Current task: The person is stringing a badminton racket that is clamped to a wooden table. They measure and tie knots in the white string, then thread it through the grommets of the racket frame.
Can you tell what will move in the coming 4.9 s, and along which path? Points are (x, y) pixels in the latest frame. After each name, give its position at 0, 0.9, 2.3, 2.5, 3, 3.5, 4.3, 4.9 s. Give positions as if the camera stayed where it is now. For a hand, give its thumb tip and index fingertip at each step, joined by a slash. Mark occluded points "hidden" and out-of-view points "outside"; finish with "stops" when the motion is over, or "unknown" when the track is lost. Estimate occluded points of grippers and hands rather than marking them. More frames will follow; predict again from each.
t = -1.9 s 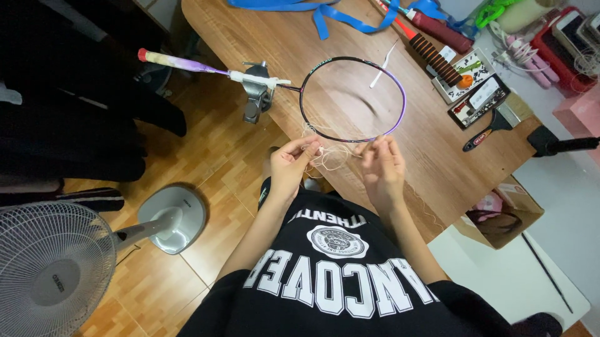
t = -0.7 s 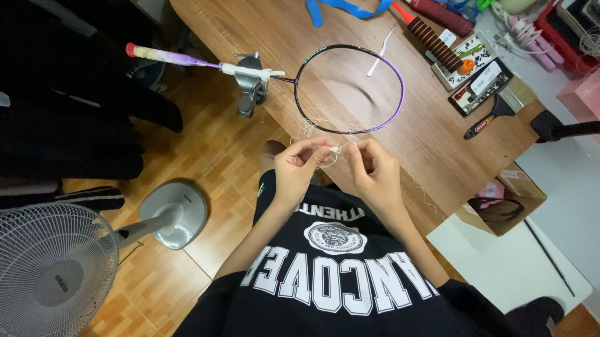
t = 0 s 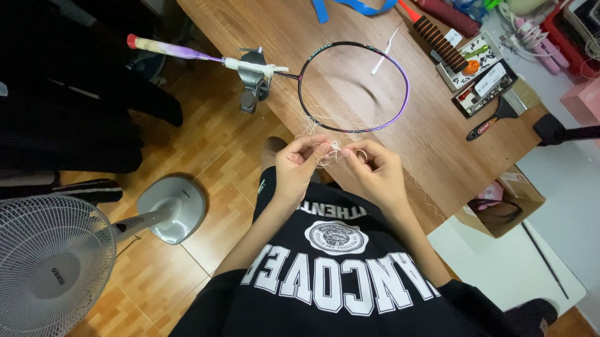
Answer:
white racket string: (335, 149) (334, 152) (329, 156) (329, 156) (329, 154) (325, 156) (328, 149) (330, 142)
right hand: (343, 155)/(343, 154) (347, 156)/(350, 150) (340, 162)/(340, 152) (340, 160)/(338, 153) (339, 156)/(335, 154) (335, 159)/(329, 152) (339, 158)/(342, 155) (333, 165)/(340, 167)

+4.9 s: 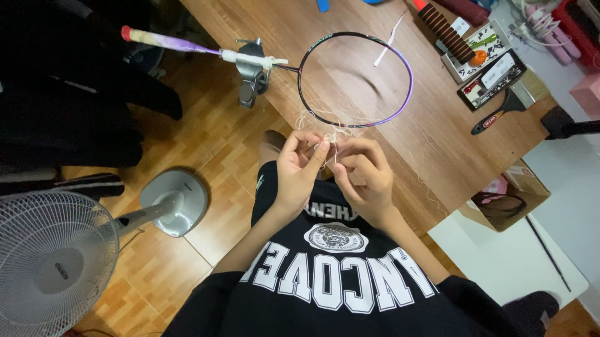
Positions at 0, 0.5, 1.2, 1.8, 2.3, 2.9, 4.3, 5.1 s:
white racket string: (331, 139) (331, 136) (309, 124) (294, 105) (301, 97) (322, 102) (321, 102) (317, 125)
left hand: (324, 146)/(318, 142) (324, 143)/(317, 137) (298, 130)/(297, 123) (277, 104)/(275, 98) (284, 95)/(279, 91) (311, 106)/(306, 101) (307, 102)/(300, 99) (298, 125)/(302, 110)
right hand: (335, 164)/(342, 166) (341, 141)/(347, 134) (311, 130)/(316, 124) (303, 123)/(301, 117) (317, 119)/(316, 114) (332, 110)/(343, 103) (329, 100)/(330, 98) (376, 111)/(369, 114)

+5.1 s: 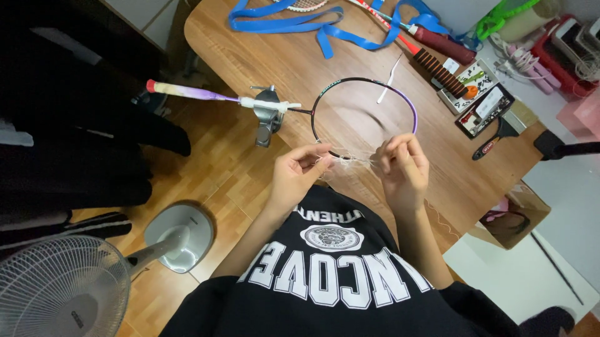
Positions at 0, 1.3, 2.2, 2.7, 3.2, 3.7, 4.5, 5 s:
white racket string: (343, 160) (257, 189) (316, 152) (334, 146) (327, 146) (331, 145) (303, 154) (319, 146)
left hand: (327, 161)/(330, 147) (252, 157)/(260, 143) (240, 215)/(246, 220) (280, 176)/(280, 166) (312, 145)/(309, 125) (317, 142)/(313, 125) (226, 203)/(225, 199) (317, 143)/(310, 120)
right hand: (402, 147)/(395, 149) (403, 164)/(423, 145) (589, 243)/(565, 233) (435, 158)/(443, 148) (405, 155)/(426, 140) (492, 169)/(478, 173) (496, 172)/(481, 177) (414, 164)/(424, 152)

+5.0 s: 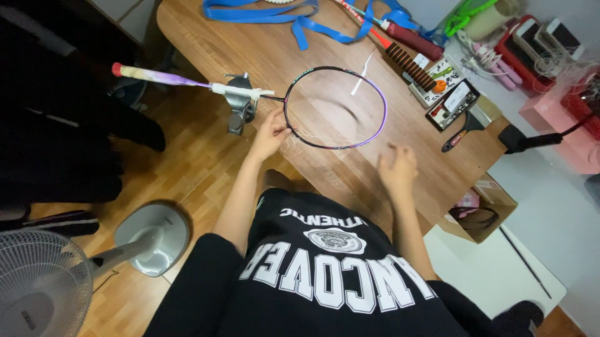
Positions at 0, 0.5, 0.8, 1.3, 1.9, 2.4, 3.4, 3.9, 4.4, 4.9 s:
white racket string: (292, 135) (283, 161) (255, 153) (266, 155) (299, 154) (313, 156) (320, 164) (318, 147) (290, 151) (289, 153)
left hand: (290, 132)/(284, 109) (284, 148)/(282, 132) (241, 133)/(240, 126) (248, 129)/(249, 121) (294, 143)/(294, 123) (312, 154)/(313, 129) (311, 151)/(315, 135) (313, 159)/(311, 137) (272, 145)/(266, 123) (275, 149)/(269, 129)
right hand: (385, 154)/(394, 142) (289, 161)/(284, 150) (319, 178)/(320, 188) (353, 188)/(359, 186) (323, 180)/(329, 144) (332, 157)/(334, 152) (334, 158)/(333, 151) (314, 171)/(323, 155) (345, 164)/(346, 162) (348, 178)/(347, 181)

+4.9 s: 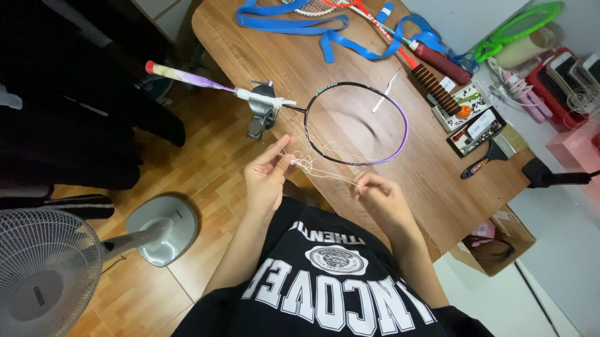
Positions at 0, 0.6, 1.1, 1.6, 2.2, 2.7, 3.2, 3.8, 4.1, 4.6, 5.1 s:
white racket string: (304, 163) (321, 164) (325, 163) (319, 161) (331, 168) (331, 166) (330, 167) (334, 166) (336, 166) (332, 165) (331, 166)
left hand: (290, 158)/(286, 137) (311, 161)/(310, 141) (312, 158)/(310, 137) (309, 155)/(307, 136) (324, 164)/(324, 146) (323, 164)/(324, 147) (325, 166)/(329, 154) (326, 168)/(329, 155) (330, 169)/(332, 158) (328, 171)/(328, 154) (331, 172)/(333, 161)
right hand: (360, 193)/(358, 196) (368, 183)/(359, 168) (337, 199)/(362, 149) (334, 187)/(334, 182) (352, 170)/(344, 170) (338, 176)/(341, 169) (337, 174)/(338, 166) (342, 174)/(344, 167) stops

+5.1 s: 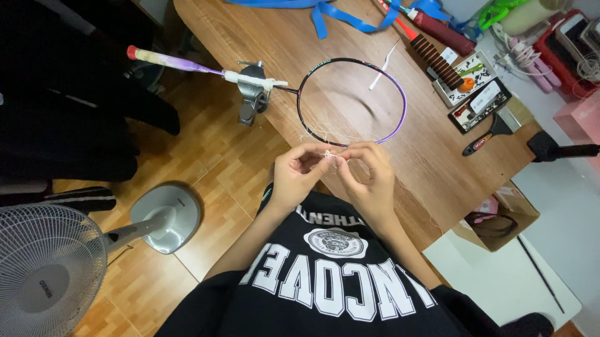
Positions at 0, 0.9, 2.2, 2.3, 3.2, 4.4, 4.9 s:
white racket string: (329, 154) (337, 154) (328, 169) (325, 172) (332, 156) (326, 153) (328, 158)
left hand: (329, 160)/(331, 149) (335, 161)/(325, 139) (322, 164)/(323, 154) (322, 164)/(324, 154) (328, 158)/(328, 151) (335, 154)/(327, 133) (336, 160)/(335, 132)
right hand: (338, 162)/(344, 158) (343, 160)/(351, 159) (337, 174)/(343, 168) (333, 176)/(339, 172) (328, 172)/(337, 156) (342, 155)/(343, 149) (342, 159)/(344, 151)

